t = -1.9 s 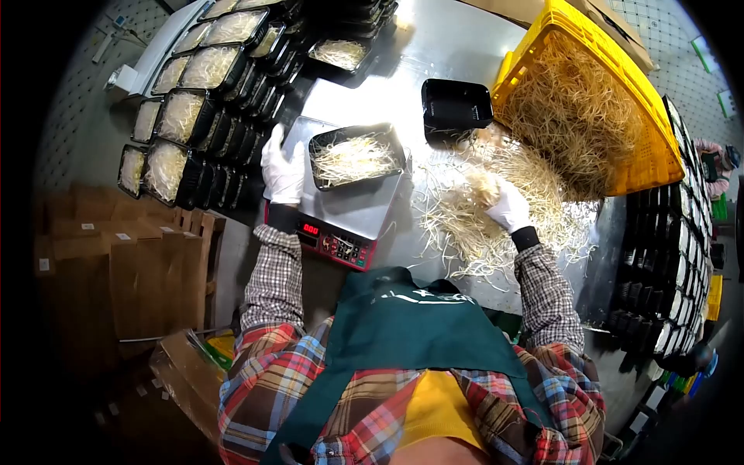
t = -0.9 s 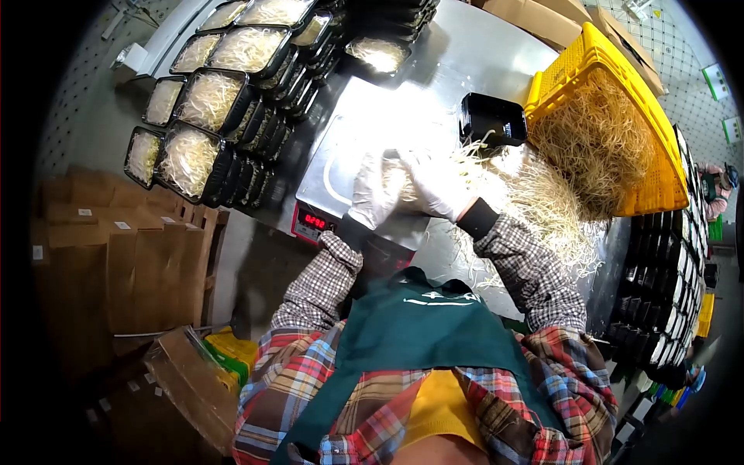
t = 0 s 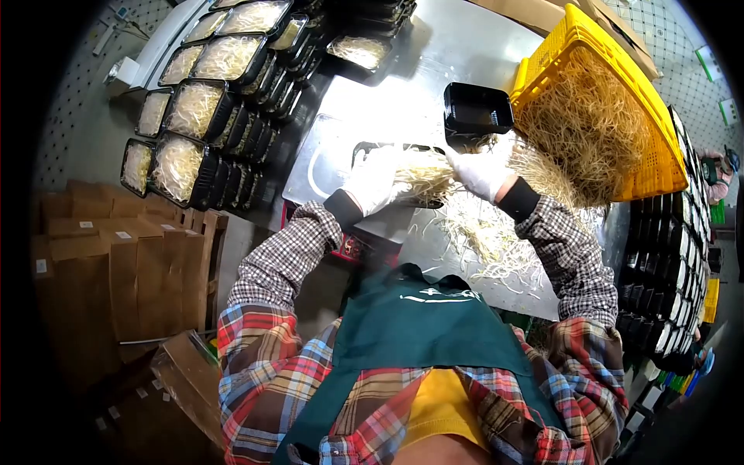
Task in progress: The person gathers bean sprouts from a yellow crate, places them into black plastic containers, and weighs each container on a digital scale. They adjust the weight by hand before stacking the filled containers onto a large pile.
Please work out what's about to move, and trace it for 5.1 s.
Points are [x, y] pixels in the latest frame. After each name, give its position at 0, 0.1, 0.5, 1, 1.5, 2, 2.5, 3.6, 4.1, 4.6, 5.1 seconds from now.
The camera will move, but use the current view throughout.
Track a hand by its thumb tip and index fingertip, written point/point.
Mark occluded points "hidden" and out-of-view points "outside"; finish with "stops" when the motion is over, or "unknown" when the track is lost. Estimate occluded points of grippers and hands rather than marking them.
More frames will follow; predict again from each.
bunch of bean sprouts: [421, 174] [426, 175] [396, 177] [419, 177] [410, 175] [418, 177] [411, 175] [392, 175] [390, 180] [405, 181] [404, 180]
left hand: [404, 186]/[400, 153] [405, 186]/[402, 154] [328, 157]/[346, 150] [408, 173]/[413, 155] [398, 178]/[401, 147] [417, 203]/[412, 158] [394, 193]/[393, 154] [394, 171]/[392, 151] [347, 171]/[354, 156] [401, 202]/[398, 151] [407, 197]/[407, 155]
right hand: [457, 167]/[448, 155] [479, 171]/[469, 161] [544, 190]/[543, 174] [514, 124]/[511, 109] [419, 153]/[415, 144] [454, 207]/[466, 140] [456, 180]/[453, 173] [403, 166]/[405, 145] [433, 170]/[427, 146] [433, 195]/[431, 174] [485, 179]/[483, 170]

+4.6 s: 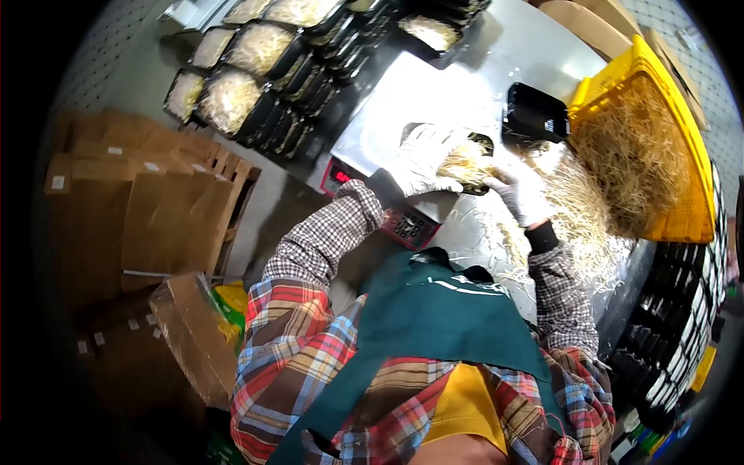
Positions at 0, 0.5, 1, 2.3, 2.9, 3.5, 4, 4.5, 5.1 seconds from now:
black plastic container: [451, 158] [448, 159] [448, 159] [450, 158] [447, 159] [436, 173] [448, 153] stops
bunch of bean sprouts: [463, 162] [462, 161] [448, 159] [450, 158] [451, 159] [449, 176] [462, 156] [452, 156] [442, 154]
left hand: [455, 182]/[463, 131] [460, 179]/[469, 138] [387, 154]/[387, 110] [421, 172]/[449, 133] [451, 159]/[450, 136] [435, 175]/[438, 145] [453, 147]/[451, 124] [451, 144]/[449, 125] [374, 151]/[373, 105]
right hand: [486, 182]/[488, 162] [539, 179]/[538, 170] [482, 146]/[480, 137] [475, 178]/[470, 130] [454, 159]/[455, 144] [434, 127]/[428, 129] [492, 153]/[491, 141] [461, 149]/[458, 130] [500, 179]/[522, 138]

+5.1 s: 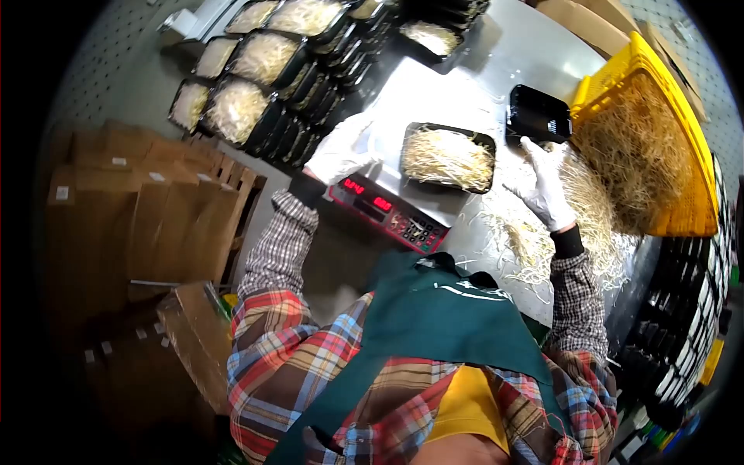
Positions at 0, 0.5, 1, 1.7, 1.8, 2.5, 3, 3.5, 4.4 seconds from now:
left hand: [380, 157]/[378, 112] [425, 171]/[431, 123] [435, 183]/[434, 125] [456, 155]/[455, 130] [456, 151]/[456, 128] [360, 135]/[344, 112] [398, 152]/[397, 136] [388, 167]/[393, 160] [463, 170]/[466, 151]
right hand: [506, 182]/[525, 140] [474, 182]/[472, 129] [450, 177]/[468, 134] [461, 155]/[465, 138] [462, 156]/[464, 137] [482, 92]/[482, 89] [485, 77]/[487, 78] [474, 118]/[477, 118] [510, 197]/[510, 193]

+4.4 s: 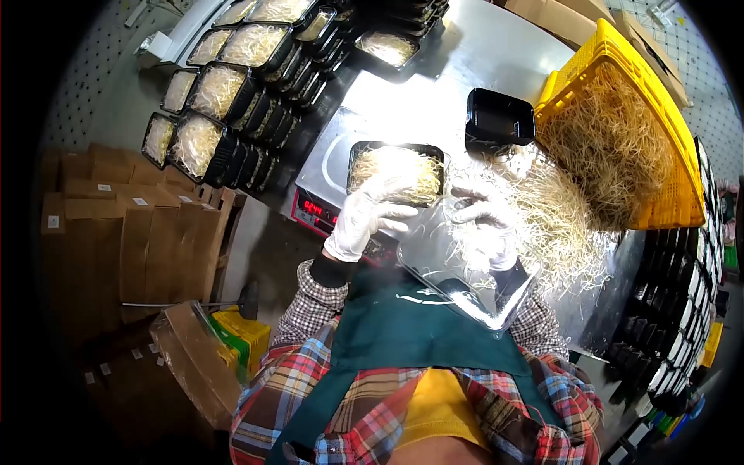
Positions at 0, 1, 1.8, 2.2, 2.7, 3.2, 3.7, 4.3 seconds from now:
black plastic container: [396, 174] [398, 175] [395, 183] [382, 180] [383, 174] [392, 34] [388, 33] [394, 35]
clear plastic lid: [467, 265] [397, 172] [394, 181] [382, 177] [382, 172] [392, 32] stops
bunch of bean sprouts: [396, 173] [398, 174] [393, 183] [380, 180] [376, 175] [392, 34] stops
left hand: [397, 193]/[405, 171] [360, 139]/[360, 133] [359, 197]/[356, 200] [343, 195]/[356, 200] [384, 208]/[389, 213] [384, 51]/[387, 53] [393, 39]/[396, 58] [502, 134]/[496, 126]
right hand: [454, 213]/[451, 210] [437, 152]/[438, 143] [433, 200]/[440, 194] [414, 176]/[430, 157] [356, 141]/[364, 128] [487, 157]/[491, 147] [495, 224]/[507, 211] [498, 252]/[515, 229]

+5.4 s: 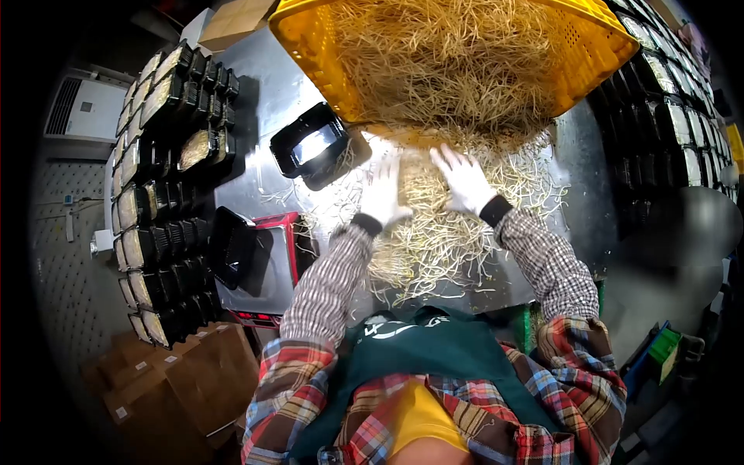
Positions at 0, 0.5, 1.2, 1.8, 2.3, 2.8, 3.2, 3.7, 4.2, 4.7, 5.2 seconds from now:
loose heap of bean sprouts: [424, 200] [426, 191] [437, 218] [444, 213] [449, 214] [441, 228] [439, 233] [413, 235] [413, 239] [409, 236] [403, 233]
left hand: [408, 210]/[393, 157] [412, 211]/[399, 167] [409, 236]/[413, 192] [400, 234]/[400, 208] [424, 235]/[423, 212] [428, 234]/[426, 223] [405, 251]/[399, 235] [401, 246]/[394, 238] [372, 247]/[365, 232] [395, 246]/[391, 227] [367, 240]/[360, 228]
right hand: [449, 202]/[436, 152] [455, 196]/[435, 152] [472, 232]/[452, 184] [498, 214]/[489, 186] [476, 230]/[484, 190] [456, 238]/[470, 215] [468, 233]/[481, 217] [415, 255]/[430, 221] [443, 238]/[452, 217] [417, 248]/[429, 217] [427, 236]/[440, 206]

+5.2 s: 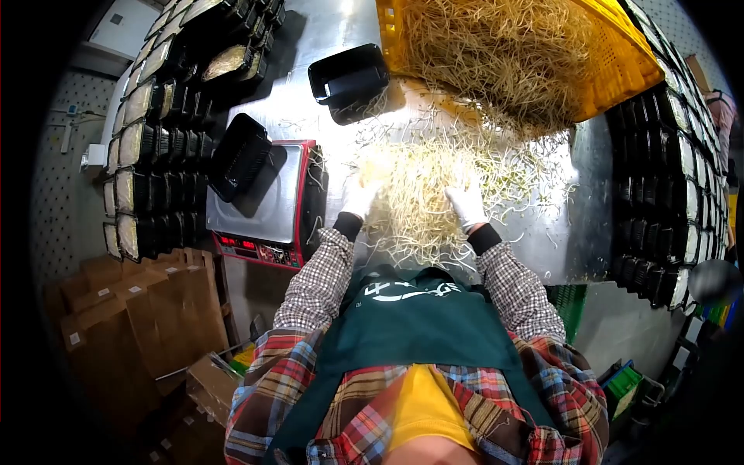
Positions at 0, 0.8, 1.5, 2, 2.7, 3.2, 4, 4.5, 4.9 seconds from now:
loose heap of bean sprouts: [416, 188] [412, 176] [416, 176] [419, 189] [443, 181] [402, 187] [429, 150] [372, 179] [370, 173]
left hand: [382, 184]/[376, 173] [398, 171]/[394, 159] [413, 186]/[417, 194] [402, 210]/[416, 151] [388, 206]/[398, 175] [395, 212]/[392, 153] [382, 210]/[398, 170] [380, 204]/[387, 206] [352, 226]/[356, 217]
right hand: [445, 191]/[461, 167] [421, 178]/[447, 157] [421, 206]/[432, 143] [431, 223]/[425, 163] [504, 173]/[487, 135] [425, 194]/[413, 154] [445, 161]/[446, 136] [382, 217]/[380, 153] [392, 194]/[383, 144]

